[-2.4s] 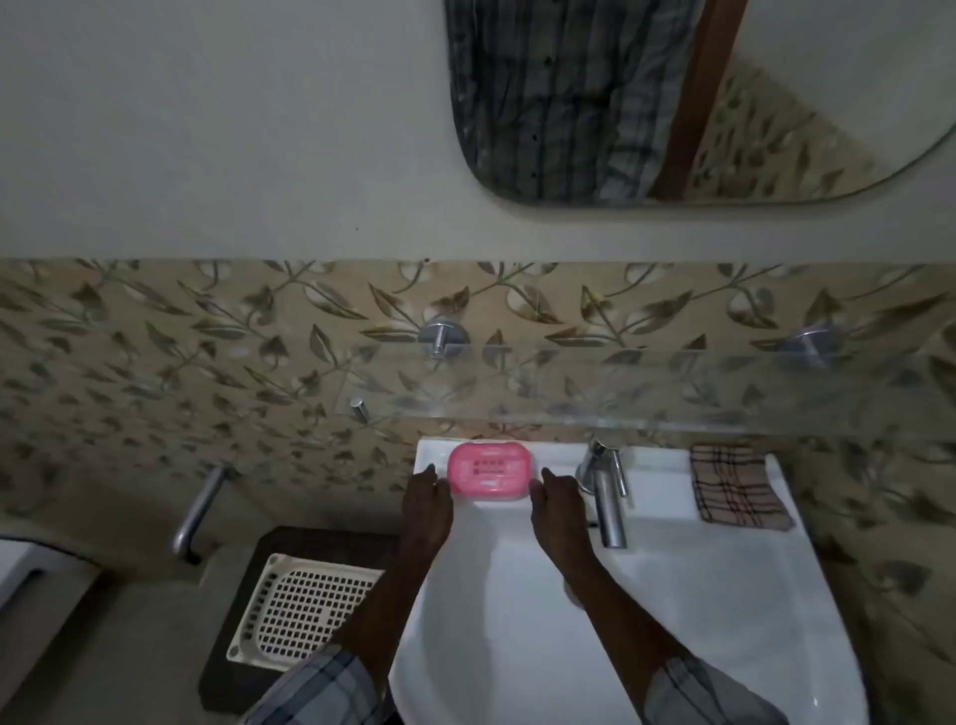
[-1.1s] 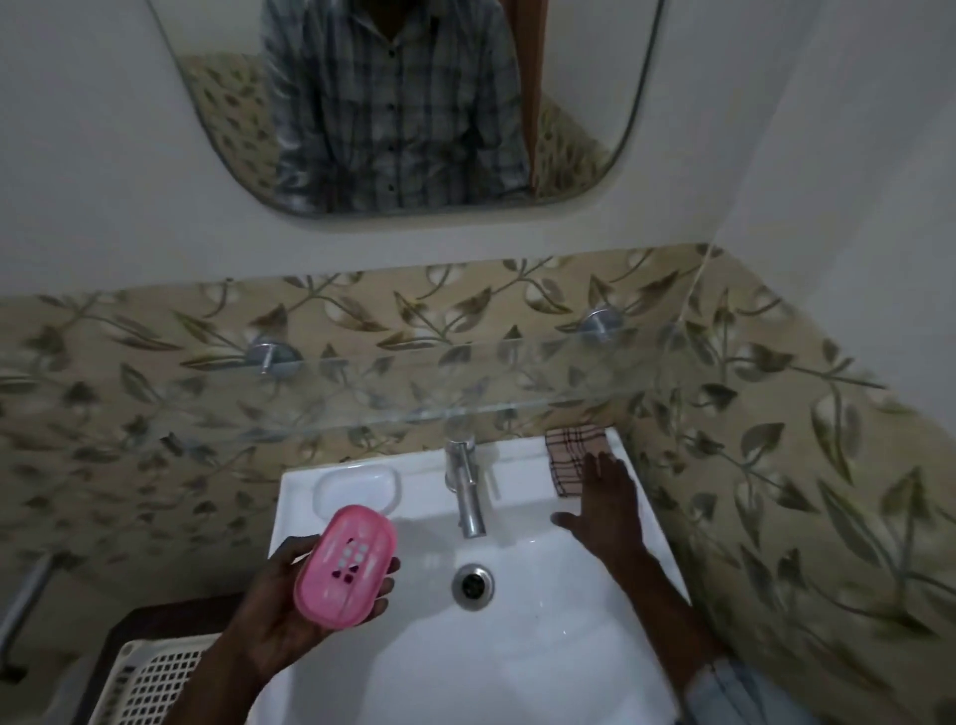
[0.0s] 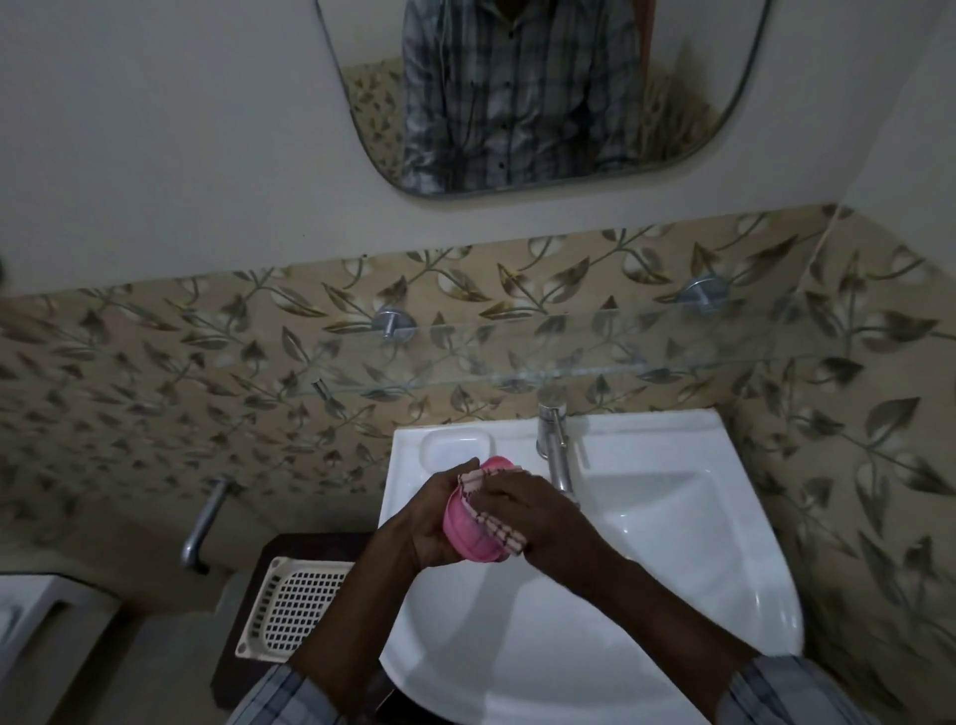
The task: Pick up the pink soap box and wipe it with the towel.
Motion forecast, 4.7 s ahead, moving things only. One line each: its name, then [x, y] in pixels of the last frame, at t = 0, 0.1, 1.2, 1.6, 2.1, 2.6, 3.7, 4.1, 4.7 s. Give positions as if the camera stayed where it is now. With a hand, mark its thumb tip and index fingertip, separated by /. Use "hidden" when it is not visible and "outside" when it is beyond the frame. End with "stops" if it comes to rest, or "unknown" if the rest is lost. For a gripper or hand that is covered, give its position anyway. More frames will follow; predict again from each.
pink soap box: [476, 520] [488, 517] [479, 493] [469, 500] [477, 499] [468, 517] [473, 456] [468, 453] [462, 455]
checkered towel: [493, 511] [508, 483] [521, 488] [512, 498] [494, 460] [475, 478] [477, 494] [488, 472] [493, 462]
left hand: [485, 462]/[518, 490] [490, 465]/[519, 496] [471, 453]/[508, 479] [465, 454]/[506, 484] [463, 448]/[495, 464] [483, 451]/[511, 475] [448, 434]/[480, 453] [458, 448]/[484, 437] [461, 463]/[447, 425]
right hand: [513, 515]/[480, 489] [508, 513]/[482, 483] [522, 511]/[501, 501] [510, 517]/[488, 503] [489, 475]/[478, 442] [478, 498]/[461, 476] [485, 525]/[460, 478] [482, 451]/[485, 441] [474, 433]/[473, 436]

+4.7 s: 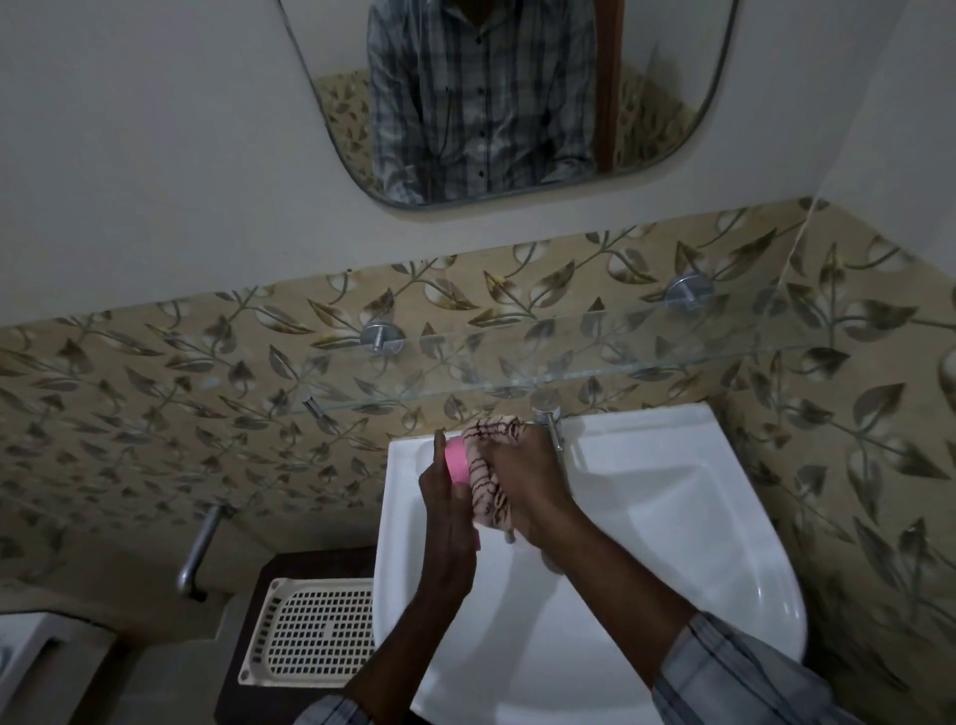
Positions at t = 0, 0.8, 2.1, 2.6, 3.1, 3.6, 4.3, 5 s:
pink soap box: [459, 465] [457, 477] [445, 505] [455, 514] [440, 474] [432, 497] [446, 460] [447, 517]
checkered towel: [490, 471] [453, 515] [453, 479] [457, 462] [452, 526] [485, 516] [496, 491] [480, 506]
left hand: [458, 474]/[442, 435] [442, 472]/[486, 497] [432, 456]/[480, 460] [428, 475]/[467, 471] [407, 455]/[457, 468] [391, 472]/[437, 470] [458, 450]/[438, 442] [451, 475]/[487, 487]
right hand: [469, 442]/[469, 446] [453, 522]/[444, 499] [462, 498]/[448, 465] [465, 487]/[452, 457] [492, 546]/[452, 501] [501, 522]/[473, 486] [464, 501]/[478, 479] [490, 507]/[475, 498]

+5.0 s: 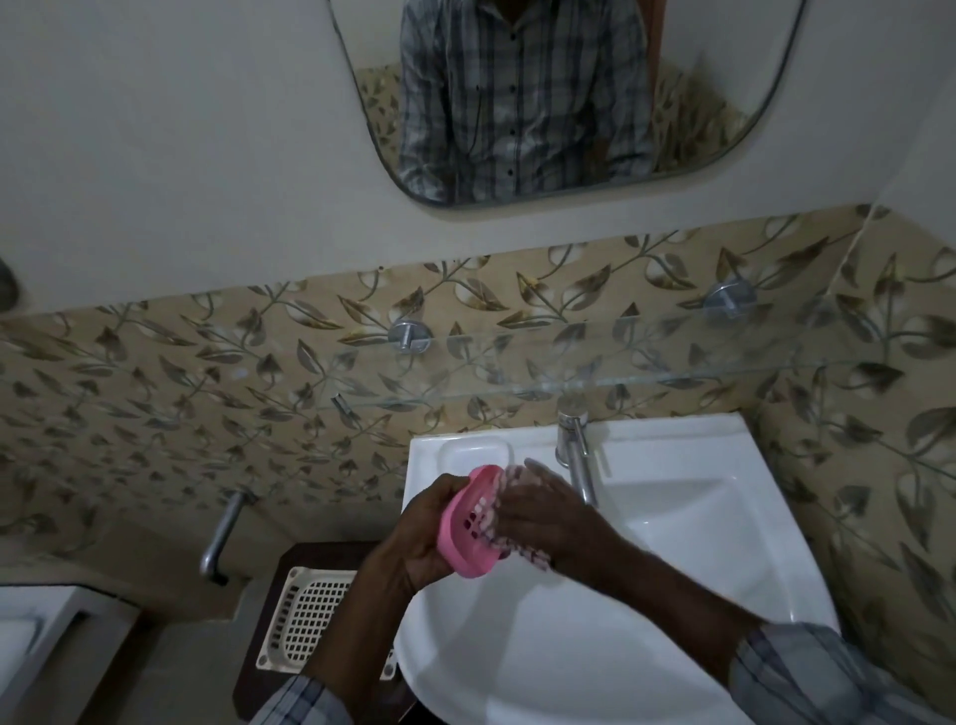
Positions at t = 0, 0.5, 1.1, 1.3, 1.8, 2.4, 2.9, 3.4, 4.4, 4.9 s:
pink soap box: [471, 522] [480, 481] [477, 480] [468, 480] [468, 497] [485, 518] [495, 513] [490, 511] [479, 504] [472, 502]
checkered towel: [505, 513] [488, 515] [481, 522] [479, 522] [499, 524] [528, 503] [532, 504] [527, 500] [560, 529] [481, 505]
left hand: [476, 480]/[511, 493] [468, 461]/[495, 475] [453, 458]/[490, 470] [448, 472]/[488, 469] [419, 479]/[485, 476] [487, 487]/[523, 489] [491, 483]/[525, 489] [490, 482]/[526, 486] [473, 484]/[496, 479] [472, 488]/[510, 478]
right hand: [514, 514]/[500, 504] [502, 530]/[477, 498] [494, 539]/[468, 497] [492, 534]/[466, 501] [505, 520]/[493, 507] [543, 519]/[523, 510] [544, 527]/[527, 523] [527, 544]/[500, 528] [556, 494]/[548, 477] [465, 538]/[475, 465]

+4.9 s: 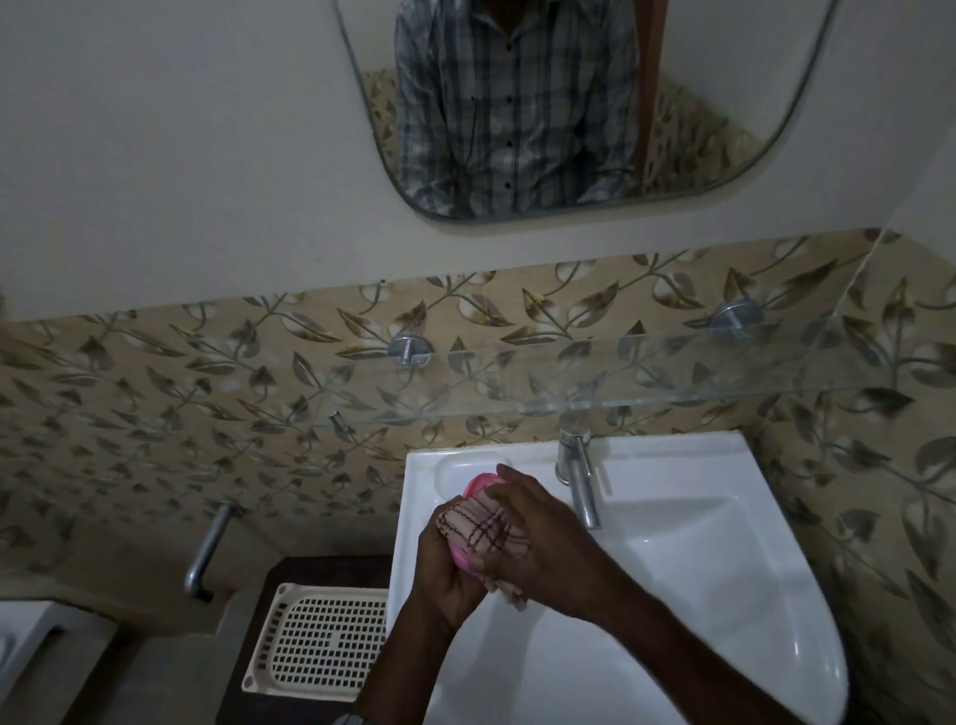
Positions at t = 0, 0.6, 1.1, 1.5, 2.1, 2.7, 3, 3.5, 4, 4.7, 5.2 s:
pink soap box: [472, 523] [479, 555] [474, 541] [475, 535] [485, 521] [478, 517] [486, 517] [497, 509] [497, 495] [509, 482] [482, 528]
checkered towel: [484, 531] [504, 510] [487, 561] [488, 573] [489, 544] [505, 507] [500, 544] [501, 529] [515, 522] [543, 516] [487, 546]
left hand: [472, 509]/[511, 499] [471, 506]/[511, 514] [466, 510]/[513, 525] [481, 519]/[524, 534] [480, 492]/[523, 513] [488, 482]/[524, 500] [490, 486]/[527, 506] [487, 479]/[517, 492] [489, 471]/[518, 471] [513, 501]/[501, 462] [493, 486]/[538, 516]
right hand: [468, 566]/[477, 488] [518, 503]/[504, 486] [487, 621]/[477, 520] [518, 572]/[487, 553] [518, 563]/[485, 538] [540, 513]/[512, 499] [540, 541]/[500, 528] [514, 543]/[496, 517] [508, 514]/[493, 509] [501, 487]/[501, 488] [504, 560]/[482, 532]

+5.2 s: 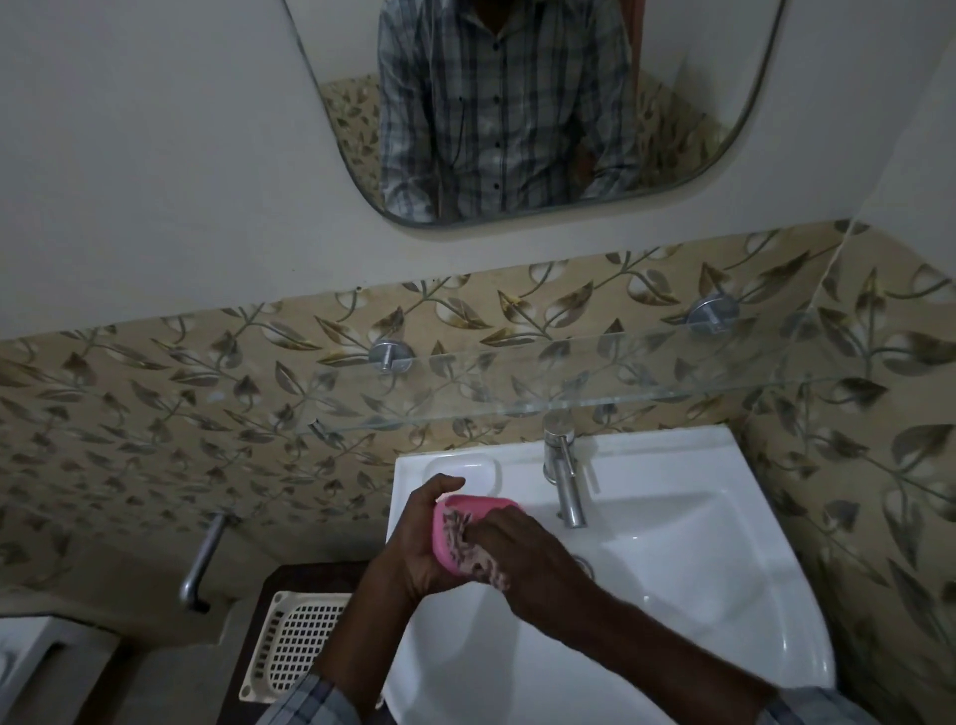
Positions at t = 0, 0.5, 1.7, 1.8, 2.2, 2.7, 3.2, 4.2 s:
pink soap box: [466, 531] [455, 537] [468, 506] [468, 524] [471, 536] [479, 532] [483, 536] [472, 547]
checkered towel: [471, 549] [480, 525] [492, 506] [487, 511] [552, 485] [492, 529] [520, 481] [472, 505]
left hand: [476, 489]/[523, 517] [452, 504]/[485, 495] [450, 469]/[514, 496] [470, 478]/[517, 493] [440, 504]/[495, 497] [465, 498]/[514, 490] [468, 487]/[511, 500] [482, 522]/[497, 532]
right hand: [488, 562]/[465, 535] [465, 515]/[453, 505] [476, 532]/[480, 504] [473, 525]/[473, 506] [581, 501]/[553, 473] [506, 545]/[484, 513] [526, 487]/[518, 458] [497, 515]/[485, 482]

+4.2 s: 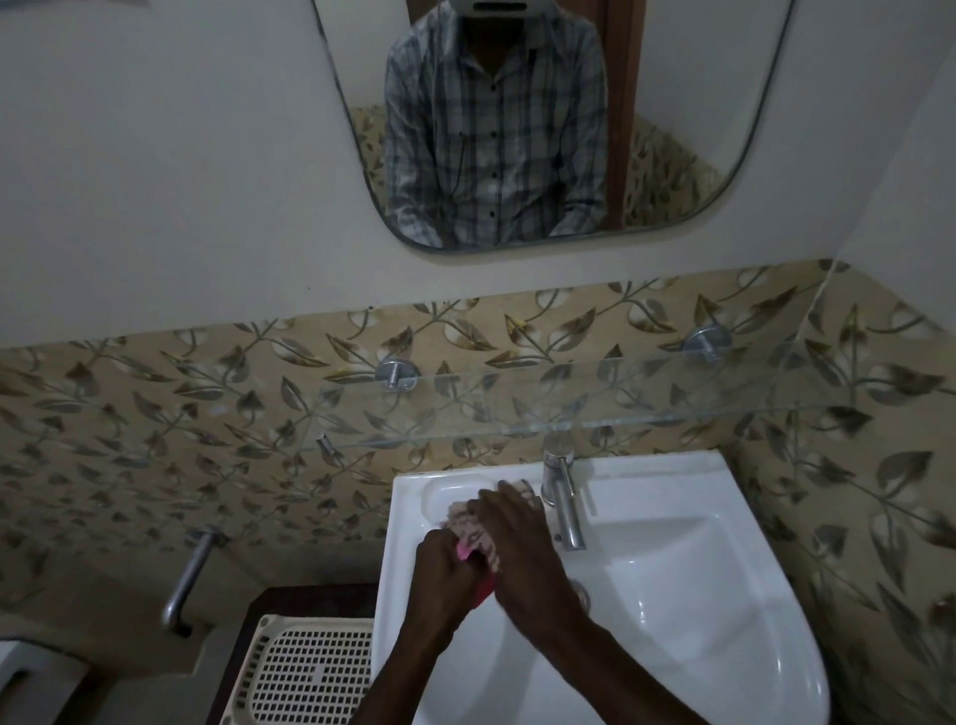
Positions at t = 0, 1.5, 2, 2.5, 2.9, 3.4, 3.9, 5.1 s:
pink soap box: [475, 565] [479, 531] [476, 538] [486, 568] [468, 542] [464, 507] [479, 555] [474, 557]
checkered towel: [475, 523] [477, 500] [515, 503] [477, 499] [514, 547] [516, 543] [494, 529] [501, 538]
left hand: [485, 540]/[500, 550] [482, 520]/[487, 510] [478, 534]/[484, 526] [475, 522]/[487, 522] [439, 507]/[436, 499] [501, 493]/[425, 489] [470, 510]/[517, 531] [454, 513]/[500, 526]
right hand: [500, 534]/[488, 500] [504, 519]/[498, 483] [512, 503]/[497, 483] [483, 516]/[485, 489] [516, 538]/[509, 530] [506, 533]/[507, 516] [514, 539]/[486, 519] [526, 544]/[501, 524]

